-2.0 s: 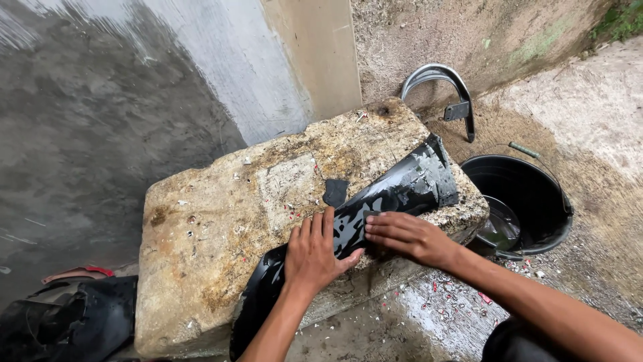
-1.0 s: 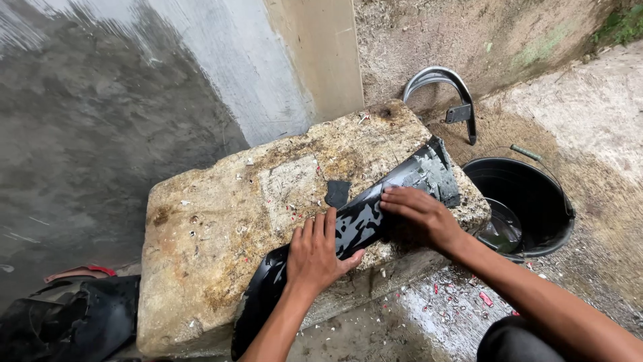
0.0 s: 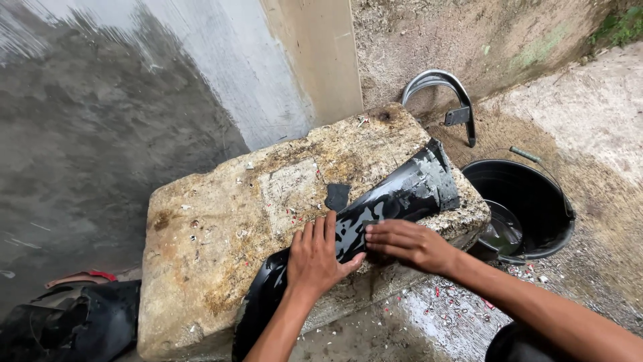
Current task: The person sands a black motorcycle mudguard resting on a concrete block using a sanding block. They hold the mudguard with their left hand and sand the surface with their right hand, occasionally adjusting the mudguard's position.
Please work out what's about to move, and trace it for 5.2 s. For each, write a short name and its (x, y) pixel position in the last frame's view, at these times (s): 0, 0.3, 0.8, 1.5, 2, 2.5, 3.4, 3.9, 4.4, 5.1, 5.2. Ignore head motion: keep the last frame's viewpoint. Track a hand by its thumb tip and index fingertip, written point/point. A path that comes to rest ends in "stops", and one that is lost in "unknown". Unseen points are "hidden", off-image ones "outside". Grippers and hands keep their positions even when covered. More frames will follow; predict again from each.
dark sandpaper sanding block: (371, 226) (376, 217) (370, 227) (379, 194) (400, 179) (393, 200) (373, 205) (376, 200) (377, 198) (371, 231) (367, 237)
left hand: (358, 254)/(329, 213) (360, 254)/(329, 213) (359, 254)/(329, 213) (360, 253)/(329, 211) (361, 253)/(329, 213) (339, 228)/(326, 217) (336, 227)/(322, 228) stops
right hand: (380, 248)/(367, 244) (383, 239)/(371, 234) (379, 250)/(365, 244) (388, 215)/(376, 211) (413, 196)/(392, 178) (387, 202)/(400, 183) (374, 213)/(379, 211) (379, 206)/(382, 205) (376, 201)/(382, 204) (369, 229)/(375, 233) (365, 234)/(373, 240)

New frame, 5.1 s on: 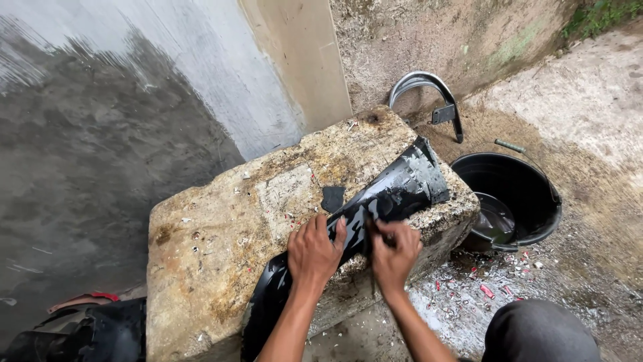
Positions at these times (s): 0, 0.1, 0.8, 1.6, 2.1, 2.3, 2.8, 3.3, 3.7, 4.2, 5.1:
dark sandpaper sanding block: (373, 227) (370, 233) (376, 193) (368, 238) (366, 241) (374, 201) (373, 218) (372, 220) (368, 236) (368, 237) (374, 217)
right hand: (371, 226)/(377, 229) (367, 230)/(376, 236) (373, 194)/(380, 199) (370, 234)/(374, 238) (363, 235)/(371, 244) (371, 203)/(378, 205) (371, 217)/(375, 218) (371, 222)/(375, 223) (368, 233)/(372, 239) (368, 233)/(372, 238) (377, 219)/(378, 220)

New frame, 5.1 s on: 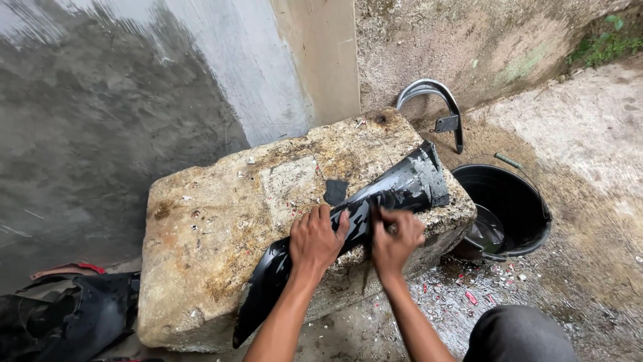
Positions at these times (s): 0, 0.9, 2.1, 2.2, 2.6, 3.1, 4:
dark sandpaper sanding block: (376, 211) (375, 187) (366, 235) (370, 218) (365, 235) (368, 232) (381, 199)
right hand: (378, 213)/(380, 214) (376, 189)/(380, 190) (365, 229)/(369, 234) (369, 215)/(373, 219) (367, 230)/(370, 236) (368, 230)/(370, 231) (378, 202)/(383, 202)

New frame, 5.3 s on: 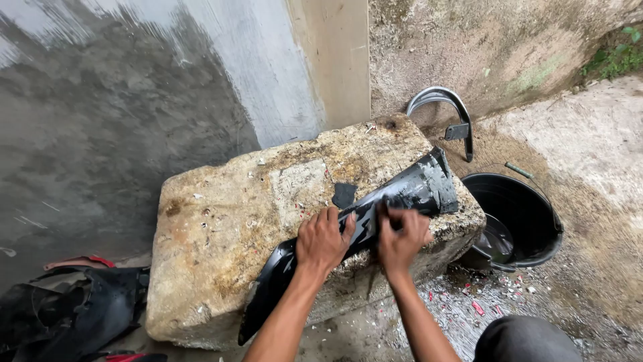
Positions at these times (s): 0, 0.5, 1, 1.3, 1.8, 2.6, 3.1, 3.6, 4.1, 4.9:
dark sandpaper sanding block: (384, 212) (384, 216) (385, 208) (382, 226) (382, 227) (392, 197) (389, 199) (389, 201) (388, 199) (384, 219)
right hand: (383, 214)/(386, 212) (383, 218)/(385, 215) (386, 211)/(387, 206) (383, 229)/(383, 225) (383, 231)/(382, 226) (390, 200)/(393, 193) (391, 207)/(392, 194) (389, 201)/(386, 193) (388, 203)/(383, 190) (387, 225)/(384, 213)

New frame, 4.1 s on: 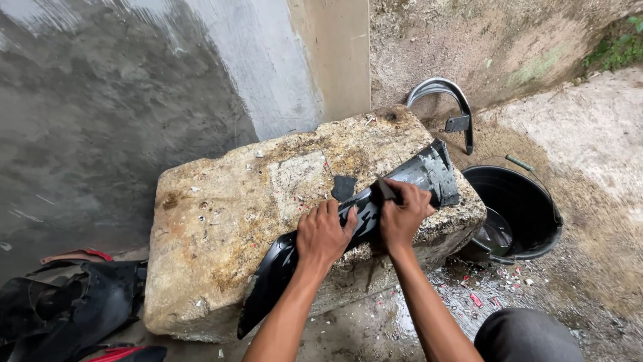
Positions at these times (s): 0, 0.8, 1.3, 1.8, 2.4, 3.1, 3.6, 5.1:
dark sandpaper sanding block: (388, 191) (384, 212) (385, 214) (382, 217) (387, 199) (387, 214) (389, 209) (383, 228)
right hand: (388, 196)/(383, 183) (387, 217)/(384, 206) (386, 216)/(384, 208) (385, 224)/(382, 212) (389, 199)/(387, 189) (385, 209)/(381, 201) (377, 205)/(381, 199) (376, 220)/(379, 217)

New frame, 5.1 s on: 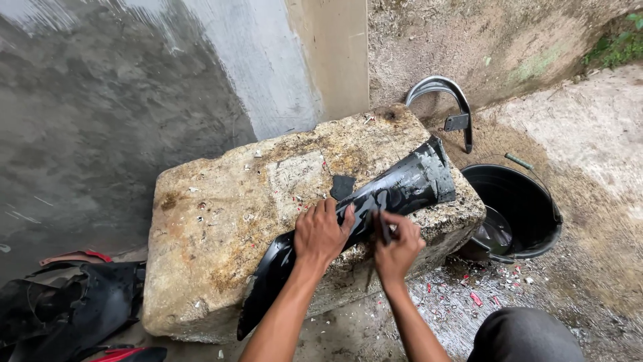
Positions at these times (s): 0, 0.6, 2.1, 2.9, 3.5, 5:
dark sandpaper sanding block: (383, 227) (379, 233) (380, 231) (389, 205) (380, 232) (385, 229)
right hand: (375, 220)/(379, 217) (371, 219)/(377, 221) (375, 219)/(379, 218) (381, 193)/(386, 193) (374, 219)/(379, 219) (382, 218)/(383, 215)

